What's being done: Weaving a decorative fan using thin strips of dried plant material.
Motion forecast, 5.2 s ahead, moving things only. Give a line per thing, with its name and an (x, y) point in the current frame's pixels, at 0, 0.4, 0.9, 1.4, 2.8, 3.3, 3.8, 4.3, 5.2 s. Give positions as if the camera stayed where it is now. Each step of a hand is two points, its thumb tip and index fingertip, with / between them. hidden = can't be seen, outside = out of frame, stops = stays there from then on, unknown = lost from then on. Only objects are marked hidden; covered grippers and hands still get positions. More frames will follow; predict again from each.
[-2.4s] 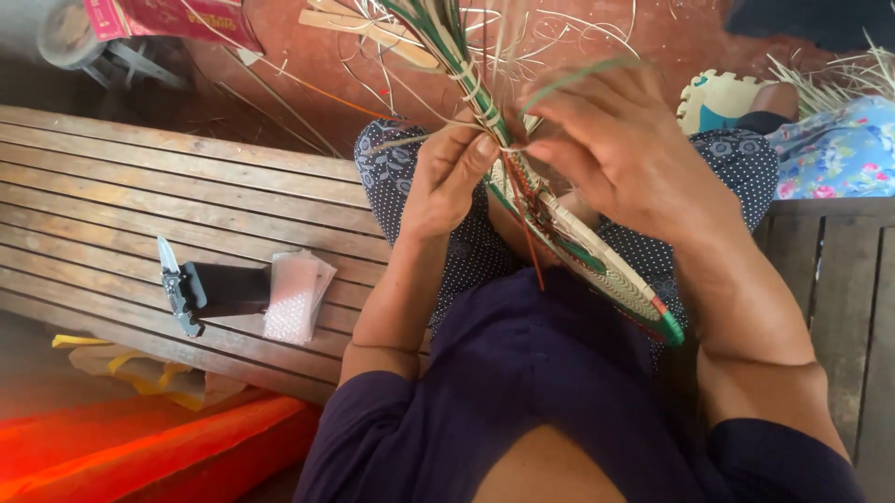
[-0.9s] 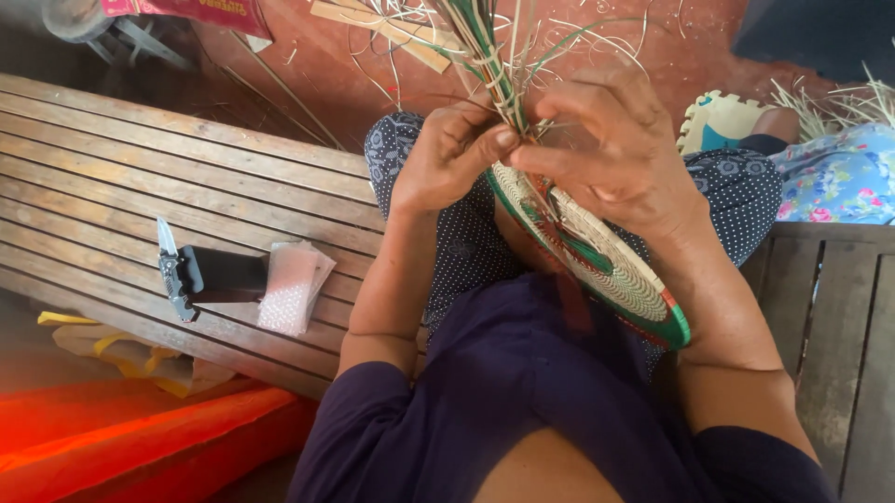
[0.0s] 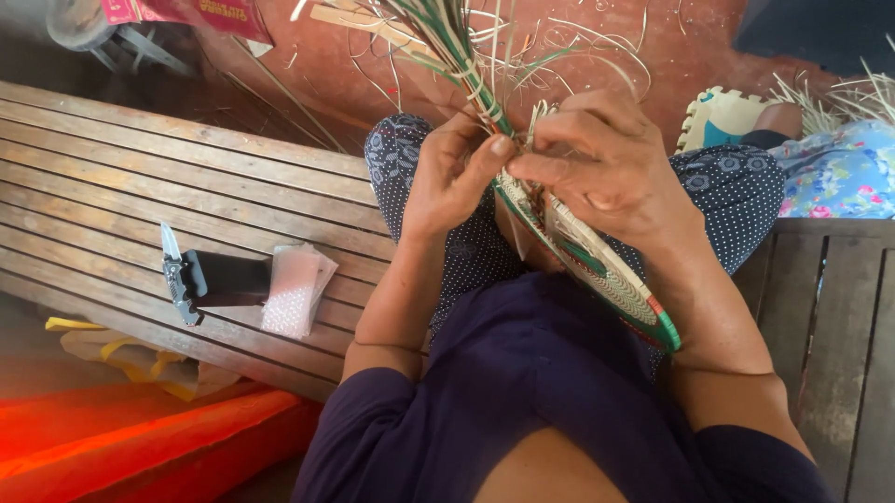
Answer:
woven fan with green and red trim and loose strands at the handle: (557, 235) (568, 215) (539, 199) (534, 194) (550, 193) (573, 208) (584, 200) (572, 198) (573, 198)
left hand: (505, 135)/(521, 131) (507, 85)/(506, 75) (539, 86)/(554, 79) (521, 79)/(538, 85) (547, 75)/(569, 76) (592, 95)/(578, 122) (597, 94)/(593, 107) (567, 90)/(577, 98) (553, 101)/(554, 104)
right hand: (529, 147)/(515, 163) (518, 91)/(496, 71) (571, 93)/(572, 89) (569, 56)/(573, 46) (573, 82)/(587, 67) (593, 114)/(592, 117) (622, 67)/(611, 71) (579, 106)/(599, 58) (571, 102)/(563, 79)

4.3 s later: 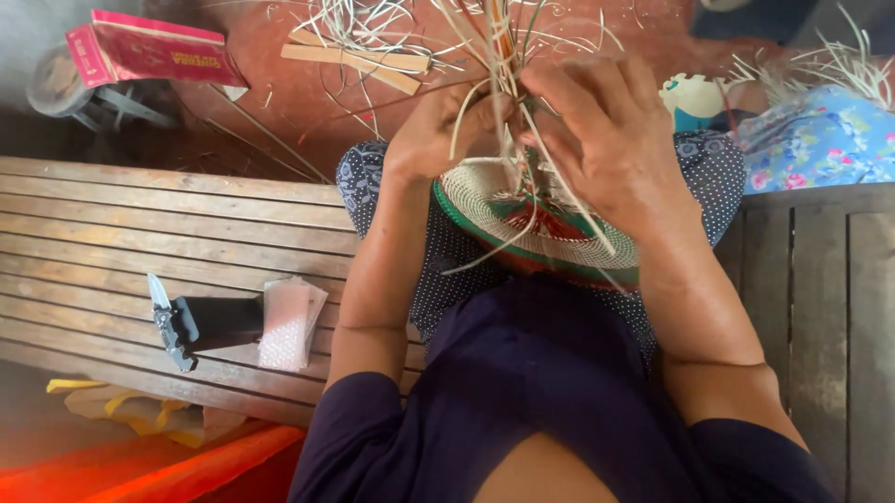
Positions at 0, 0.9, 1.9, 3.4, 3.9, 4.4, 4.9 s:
woven fan with green and red trim and loose strands at the handle: (533, 205) (533, 206) (515, 219) (501, 212) (500, 214) (480, 165) (509, 209)
left hand: (511, 105)/(524, 110) (500, 116)/(504, 117) (462, 130)/(471, 108) (445, 150)/(457, 140) (434, 136)/(437, 127) (400, 48)/(417, 26) (484, 121)/(506, 117)
right hand: (526, 118)/(533, 73) (513, 116)/(500, 97) (502, 101)/(509, 107) (435, 131)/(438, 106) (462, 171)/(451, 172) (502, 193)/(482, 163) (526, 115)/(536, 122)

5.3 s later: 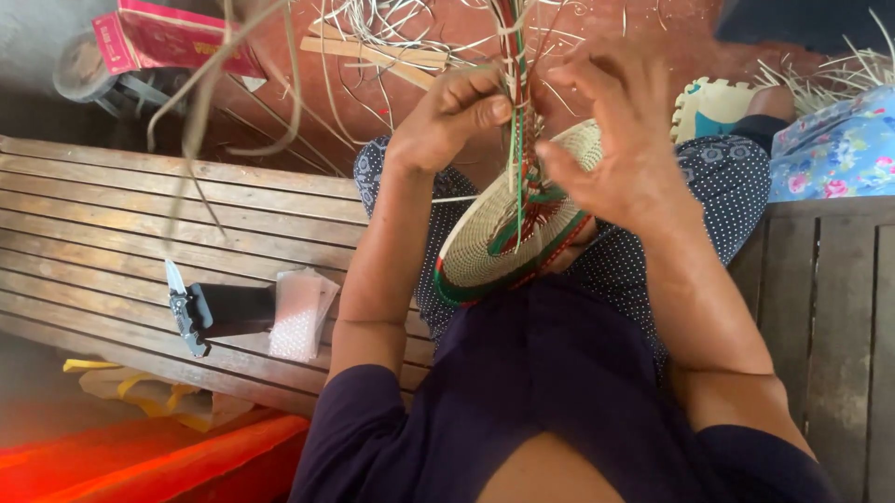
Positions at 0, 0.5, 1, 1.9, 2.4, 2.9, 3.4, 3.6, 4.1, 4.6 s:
woven fan with green and red trim and loose strands at the handle: (527, 203) (538, 204) (534, 208) (558, 203) (566, 218) (566, 205) stops
left hand: (510, 106)/(505, 125) (526, 108)/(539, 113) (521, 99)/(509, 129) (538, 84)/(568, 61) (560, 129)/(569, 137) (575, 97)/(564, 119) (574, 95)/(570, 117) (580, 97)/(575, 119) (580, 94)/(573, 108) (571, 102)/(550, 124)
right hand: (541, 132)/(558, 76) (527, 76)/(515, 79) (519, 110)/(516, 122) (590, 106)/(601, 66) (619, 72)/(610, 88) (594, 88)/(593, 76) (587, 81)/(598, 78) (560, 82)/(598, 81) (577, 145)/(555, 153) (582, 94)/(569, 126)

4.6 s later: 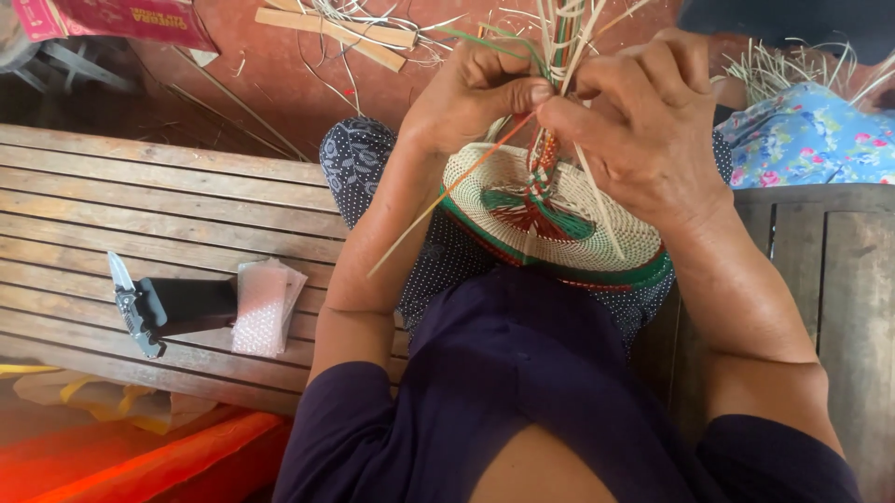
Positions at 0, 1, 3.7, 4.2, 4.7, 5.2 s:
woven fan with green and red trim and loose strands at the handle: (540, 196) (539, 213) (530, 129) (537, 87) (523, 93) (522, 66)
left hand: (551, 89)/(529, 111) (540, 116)/(504, 141) (510, 51)/(518, 33) (551, 4)/(538, 19) (536, 4)/(519, 25) outside
right hand: (563, 81)/(549, 115) (538, 133)/(547, 139) (577, 72)/(573, 60) (589, 2)/(590, 17) outside/(586, 9) (555, 3)/outside

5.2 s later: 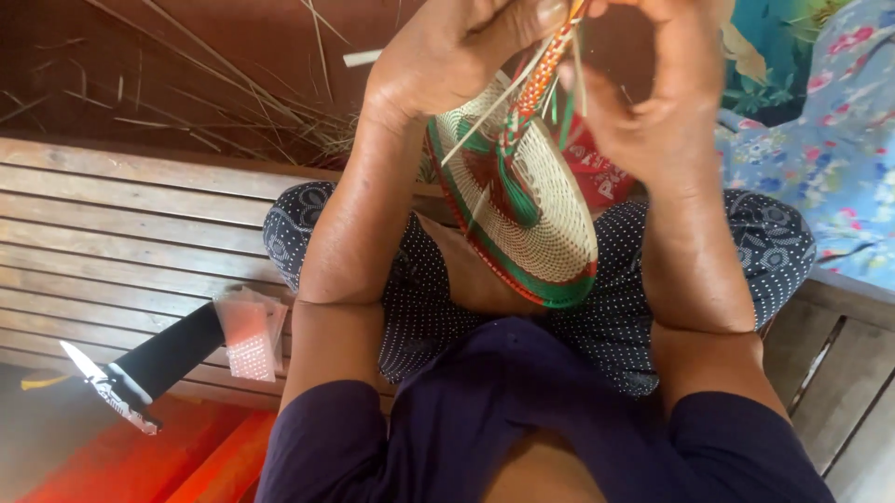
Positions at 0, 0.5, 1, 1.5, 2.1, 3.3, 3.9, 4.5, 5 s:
woven fan with green and red trim and loose strands at the handle: (513, 161) (514, 163) (513, 170) (512, 169) (512, 178) (501, 150) (548, 174) (529, 172) (534, 167)
left hand: (558, 5)/(595, 9) (560, 25)/(576, 39) (557, 39)/(552, 59) (557, 38)/(527, 62) (554, 35)/(558, 54) (502, 22)/outside (567, 72)/(618, 38) (550, 55)/(551, 81) (551, 48)/(502, 85)
right hand: (573, 43)/(602, 8) (578, 47)/(617, 8) (583, 46)/(600, 23) (589, 41)/(601, 21) (551, 62)/(537, 75) (478, 185)/(466, 151) (628, 11)/(604, 42) (547, 58)/(544, 53) (540, 76)/(536, 91)

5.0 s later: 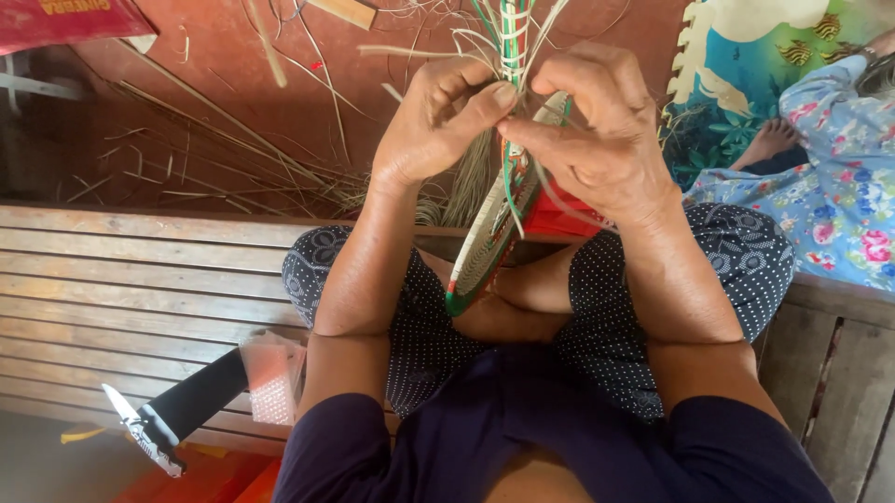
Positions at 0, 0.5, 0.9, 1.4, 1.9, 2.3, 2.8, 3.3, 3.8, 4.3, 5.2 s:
left hand: (513, 88)/(476, 122) (533, 108)/(522, 129) (529, 100)/(502, 134) (527, 103)/(515, 129) (493, 61)/(496, 15) (496, 78)/(480, 106) (499, 120)/(522, 126) (491, 102)/(496, 126) (512, 101)/(473, 129) (506, 96)/(504, 112) (507, 110)/(499, 124)
right hand: (505, 112)/(502, 124) (553, 82)/(564, 77) (560, 78)/(559, 74) (529, 88)/(525, 104) (542, 95)/(546, 85) (531, 95)/(536, 59) (532, 85)/(529, 88) (499, 112)/(534, 97) (535, 102)/(542, 89) (524, 102)/(522, 87) (507, 93)/(516, 95)

